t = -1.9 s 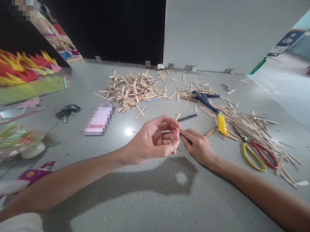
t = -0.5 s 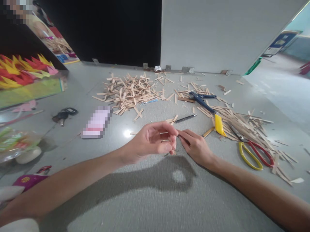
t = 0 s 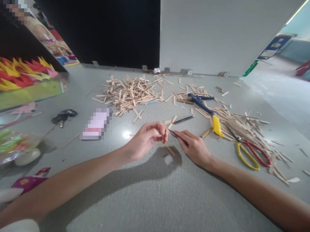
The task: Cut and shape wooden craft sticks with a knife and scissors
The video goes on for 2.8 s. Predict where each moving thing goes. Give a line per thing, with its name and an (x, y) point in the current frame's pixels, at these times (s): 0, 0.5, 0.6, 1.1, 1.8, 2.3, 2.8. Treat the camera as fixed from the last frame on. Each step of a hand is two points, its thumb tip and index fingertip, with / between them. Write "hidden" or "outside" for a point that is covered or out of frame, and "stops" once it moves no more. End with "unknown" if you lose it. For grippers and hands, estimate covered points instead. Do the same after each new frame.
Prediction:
left hand: (166, 135)/(160, 138) (170, 136)/(168, 135) (170, 137)/(168, 139) (167, 133)/(160, 140) (172, 132)/(168, 141) (175, 143)/(170, 145) (172, 136)/(167, 146)
right hand: (180, 138)/(171, 132) (179, 138)/(171, 132) (180, 138)/(171, 132) (180, 138)/(171, 132) (179, 138)/(171, 132) (178, 139)/(172, 133) (205, 114)/(178, 117)

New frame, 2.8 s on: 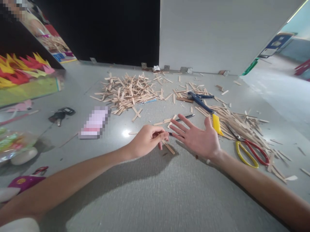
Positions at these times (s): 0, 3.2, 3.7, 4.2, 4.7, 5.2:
left hand: (172, 134)/(167, 144) (162, 138)/(166, 142) (129, 110)/(125, 104) (121, 109)/(121, 108) (130, 111)/(131, 111) (131, 112)/(135, 110)

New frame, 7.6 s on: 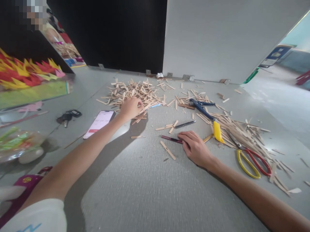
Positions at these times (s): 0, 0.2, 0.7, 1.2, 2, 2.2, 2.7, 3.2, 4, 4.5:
dark red pen: (172, 139) (172, 139) (172, 139) (172, 139) (172, 139) (172, 139) (173, 139) (177, 131) (179, 133) (179, 133)
wooden craft stick: hidden hidden hidden hidden hidden (145, 110) (167, 119) (168, 129) (186, 145) (186, 145)
left hand: (142, 107)/(142, 108) (141, 109)/(142, 112) (135, 105)/(137, 106) (134, 108)/(136, 111) (135, 107)/(136, 109) (141, 110)/(141, 110) (158, 116)/(161, 116) (161, 122)/(164, 125) (157, 122)/(159, 122) (157, 121)/(156, 126)
right hand: (183, 140)/(174, 137) (183, 140)/(175, 138) (182, 140)/(174, 138) (183, 140)/(174, 138) (182, 140)/(174, 138) (180, 141)/(174, 139) (181, 140)/(176, 141) (183, 142)/(177, 133) (180, 143)/(179, 148) (175, 155)/(174, 155)

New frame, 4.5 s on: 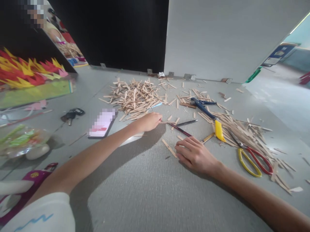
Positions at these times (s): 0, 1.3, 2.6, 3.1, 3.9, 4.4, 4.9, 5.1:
wooden craft stick: (170, 148) (192, 126) (198, 129) (194, 130) (201, 144) (179, 158) (188, 146) (191, 137)
wooden craft stick: (166, 122) (171, 119) (178, 133) (185, 134) (185, 140) (199, 161) (198, 161) (188, 134)
left hand: (158, 120)/(158, 125) (175, 129)/(172, 130) (178, 123)/(192, 120) (183, 124)/(191, 122) (187, 140)/(191, 143) (186, 153)/(188, 158) (184, 150)/(186, 156) (179, 131)/(177, 137)
right hand: (176, 153)/(176, 153) (200, 134)/(201, 136) (217, 136)/(214, 137) (213, 136)/(208, 137) (180, 152)/(184, 156) (190, 138)/(184, 135) (190, 138)/(189, 145) (202, 126)/(199, 132)

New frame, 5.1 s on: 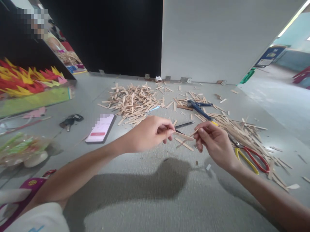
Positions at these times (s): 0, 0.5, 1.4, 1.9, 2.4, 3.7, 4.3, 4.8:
wooden craft stick: (187, 139) (199, 133) (198, 136) (197, 142) (191, 142) (177, 147) (187, 129) (192, 130)
wooden craft stick: (183, 136) (179, 137) (181, 140) (182, 142) (181, 135) (172, 124) (168, 118) (177, 130)
left hand: (175, 133)/(174, 139) (172, 130)/(167, 138) (174, 131)/(170, 140) (177, 135)/(173, 143) (188, 131)/(181, 141) (172, 116)/(172, 128) (173, 119)/(167, 117) (184, 131)/(173, 131)
right hand: (196, 128)/(195, 133) (199, 129)/(198, 134) (197, 130)/(197, 136) (200, 131)/(199, 136) (199, 142)/(200, 143) (190, 144)/(189, 146) (190, 134)/(191, 136) (185, 142)/(194, 144)

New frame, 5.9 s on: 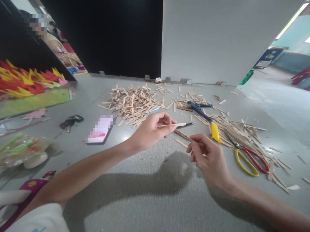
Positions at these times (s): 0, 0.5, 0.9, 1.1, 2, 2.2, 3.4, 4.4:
wooden craft stick: (184, 136) (181, 141) (183, 142) (184, 142) (187, 146) (189, 145) (182, 154) (191, 144)
wooden craft stick: (172, 126) (174, 128) (174, 129) (174, 130) (173, 136) (173, 136) (183, 148) (177, 127)
left hand: (179, 127)/(168, 129) (177, 129)/(173, 130) (176, 130)/(173, 131) (178, 131)/(174, 132) (175, 137)/(176, 141) (175, 138)/(176, 142) (180, 147)/(182, 149) (169, 119)/(170, 121)
right hand: (189, 143)/(188, 143) (189, 137)/(190, 140) (191, 137)/(191, 140) (191, 139)/(190, 141) (190, 139)/(190, 143) (189, 139)/(190, 143) (188, 140)/(188, 147) (201, 138)/(199, 141)

